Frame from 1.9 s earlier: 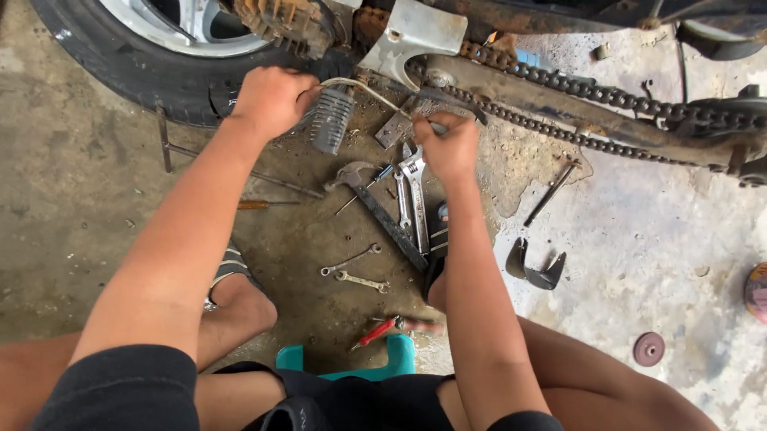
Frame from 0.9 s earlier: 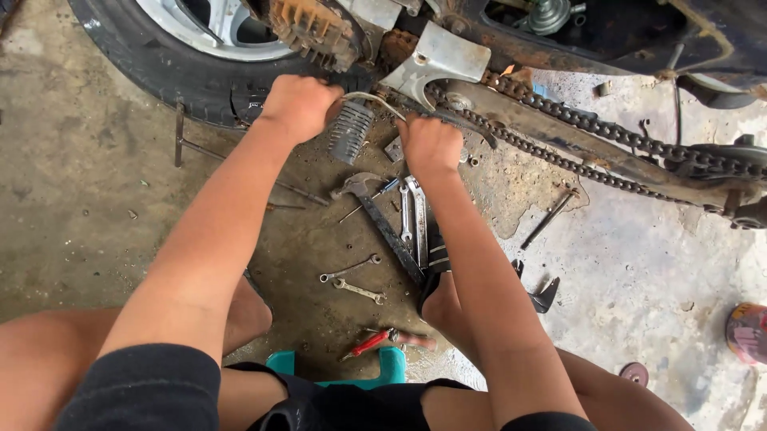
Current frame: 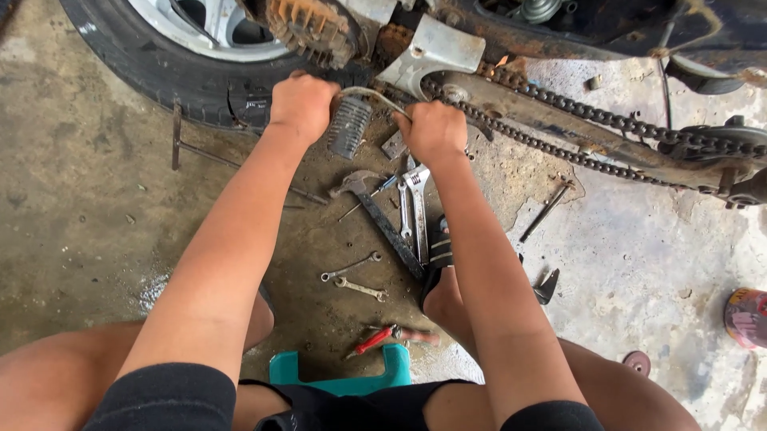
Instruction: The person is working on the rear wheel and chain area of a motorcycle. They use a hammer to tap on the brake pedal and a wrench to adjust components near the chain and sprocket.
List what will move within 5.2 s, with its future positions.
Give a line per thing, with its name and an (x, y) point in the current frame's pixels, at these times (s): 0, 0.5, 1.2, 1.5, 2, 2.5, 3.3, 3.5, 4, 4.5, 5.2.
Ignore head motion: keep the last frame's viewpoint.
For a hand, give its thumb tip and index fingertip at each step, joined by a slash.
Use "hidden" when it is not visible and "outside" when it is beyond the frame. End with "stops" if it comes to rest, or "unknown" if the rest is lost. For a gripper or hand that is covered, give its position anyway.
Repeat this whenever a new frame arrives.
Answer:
left hand: (308, 103)/(330, 106) (308, 109)/(329, 115) (323, 95)/(358, 87) (336, 97)/(357, 91) (337, 95)/(347, 101) (339, 96)/(342, 105) (331, 167)/(349, 89) (357, 184)/(345, 84) (363, 170)/(337, 91) (360, 163)/(340, 92) (348, 165)/(333, 69)
right hand: (393, 116)/(415, 137) (401, 116)/(415, 131) (378, 104)/(392, 101) (380, 99)/(392, 103) (378, 106)/(389, 112) (375, 102)/(389, 108) (383, 139)/(388, 120) (357, 139)/(388, 100) (380, 102)/(389, 105) (398, 119)/(396, 106) (384, 125)/(391, 96)

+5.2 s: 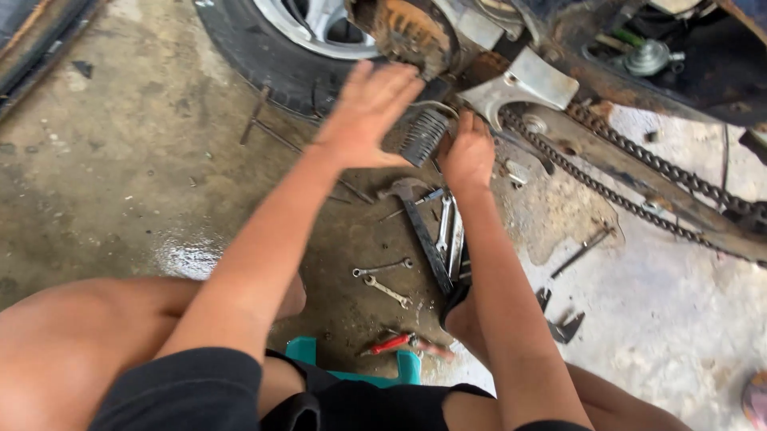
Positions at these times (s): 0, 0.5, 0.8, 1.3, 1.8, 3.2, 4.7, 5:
T-handle socket wrench: (290, 145) (297, 159) (325, 171) (418, 223) (445, 188) (454, 192) (458, 193) (469, 192)
black-handled claw hammer: (421, 230) (421, 230) (421, 230) (421, 230) (421, 230) (426, 240) (455, 298) (467, 292)
left hand: (412, 170)/(421, 79) (259, 120)/(250, 134) (303, 147)/(285, 142) (413, 212)/(416, 213) (425, 175)/(431, 170) (421, 166)/(427, 164) (430, 167)/(434, 167) (432, 166)/(438, 167)
right hand: (448, 139)/(462, 113) (406, 217)/(405, 205) (346, 219)/(366, 179) (422, 232)/(435, 233) (447, 198)/(460, 209) (419, 225)/(430, 230) (393, 299)/(393, 276) (397, 278)/(406, 258)

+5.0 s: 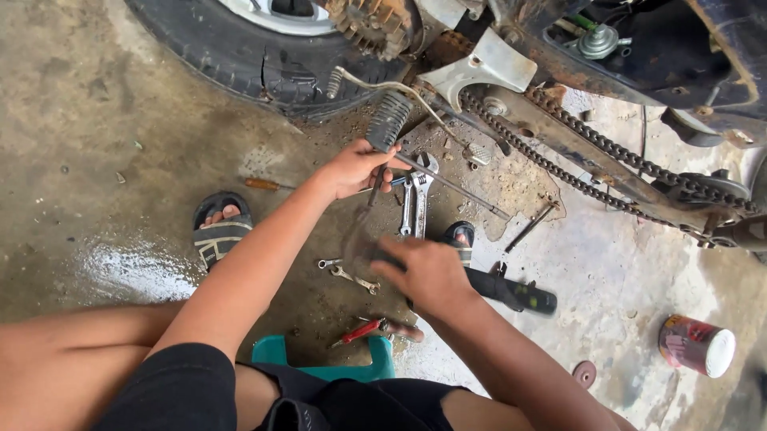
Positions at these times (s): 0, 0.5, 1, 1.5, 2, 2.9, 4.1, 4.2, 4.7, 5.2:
T-handle socket wrench: (434, 175) (429, 178) (431, 177) (429, 181) (430, 179) (429, 179) (361, 224) stops
black-handled claw hammer: (437, 273) (440, 278) (440, 278) (441, 276) (422, 285) (430, 271) (385, 275) stops
left hand: (397, 151)/(402, 151) (392, 152)/(397, 153) (387, 149)/(394, 149) (389, 151)/(394, 150) (390, 151)/(396, 151) (386, 149)/(393, 149) (368, 75)/(369, 67) (365, 80)/(368, 81) (364, 91)/(365, 87) (366, 88)/(368, 86)
right hand: (372, 268)/(378, 246) (384, 275)/(383, 251) (386, 281)/(383, 258) (388, 275)/(385, 251) (368, 290)/(364, 269) (387, 258)/(388, 236) (447, 131)/(453, 130) (453, 132)/(451, 133) (454, 138)/(448, 146) (459, 137)/(450, 145)

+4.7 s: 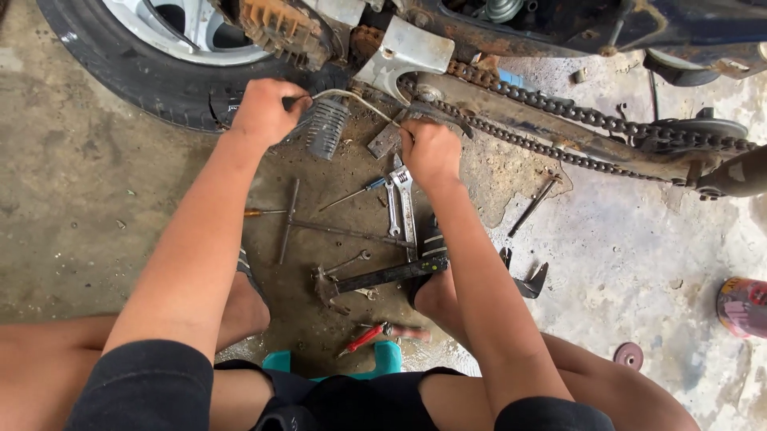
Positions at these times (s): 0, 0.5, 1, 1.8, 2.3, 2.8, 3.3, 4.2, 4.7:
T-handle socket wrench: (336, 230) (336, 230) (336, 230) (336, 230) (336, 230) (336, 230) (336, 230) (319, 136) (366, 46)
black-handled claw hammer: (375, 278) (375, 278) (375, 278) (375, 278) (379, 275) (386, 275) (402, 252) (504, 206) (513, 208)
orange-handled screwdriver: (258, 212) (258, 212) (258, 212) (258, 212) (258, 212) (263, 209) (254, 230) stops
left hand: (307, 102)/(309, 97) (308, 99)/(311, 96) (327, 162)/(307, 111) (343, 157)/(315, 83) (298, 247)/(305, 224) (277, 221)/(269, 205) (279, 254)/(289, 251) (282, 63)/(318, 13) (411, 19)/outside
right hand: (406, 130)/(404, 138) (412, 128)/(406, 137) (352, 146)/(368, 102) (350, 137)/(372, 95) (350, 294)/(354, 265) (349, 291)/(350, 271) (364, 273)/(365, 261) (464, 187)/(490, 210) (470, 187)/(493, 209)

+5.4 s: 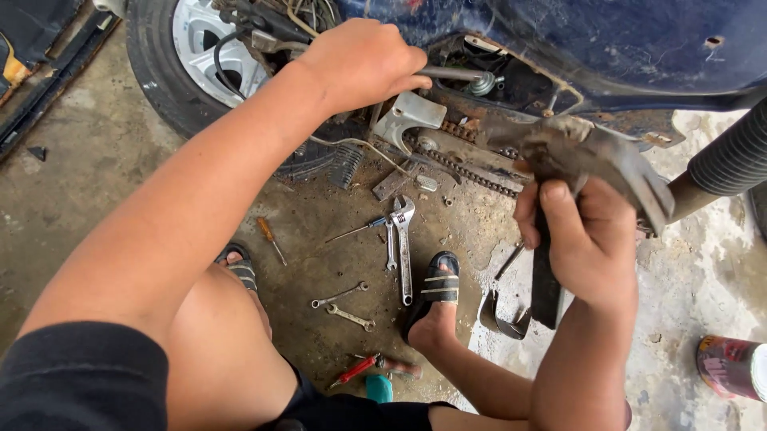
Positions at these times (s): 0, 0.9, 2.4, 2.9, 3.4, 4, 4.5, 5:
T-handle socket wrench: (389, 84) (412, 57) hidden hidden (401, 88) (382, 142) (306, 271) (307, 263)
black-handled claw hammer: (561, 204) (495, 111) (530, 131) (529, 124) (542, 123) (493, 243) (387, 305) (378, 298)
left hand: (425, 83)/(393, 76) (424, 98)/(411, 24) unknown
right hand: (553, 180)/(519, 179) (460, 47)/(478, 54) (505, 66)/(515, 82) (502, 62)/(512, 76) (508, 52)/(534, 66) (438, 213)/(425, 193) (352, 307)/(351, 287) (377, 162)/(391, 154)

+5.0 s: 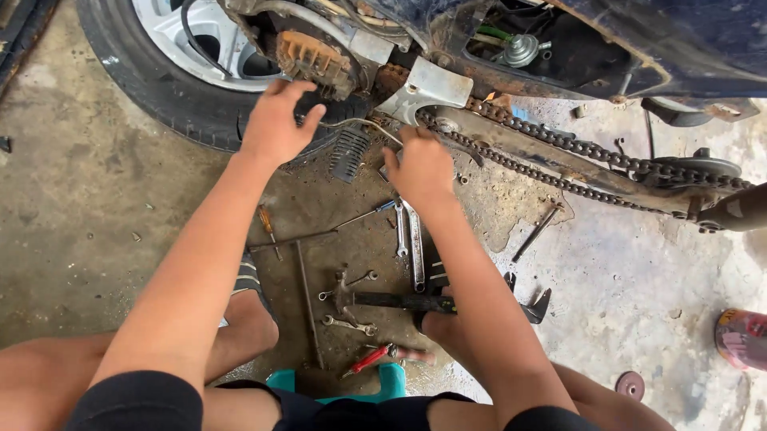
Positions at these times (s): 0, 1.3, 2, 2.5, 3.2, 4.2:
black-handled claw hammer: (395, 300) (395, 300) (403, 304) (407, 307) (408, 307) (413, 258)
orange-handled screwdriver: (270, 230) (264, 228) (368, 220) (367, 170) stops
left hand: (319, 109)/(314, 87) (272, 212)/(253, 225) (351, 213)/(352, 214) (353, 173)/(365, 177) (350, 173)/(360, 178) (362, 162)/(369, 164)
right hand: (386, 154)/(402, 143) (376, 277)/(384, 274) (378, 309)/(385, 297) (387, 312)/(391, 301) (386, 313)/(391, 301) (392, 265)/(386, 252)

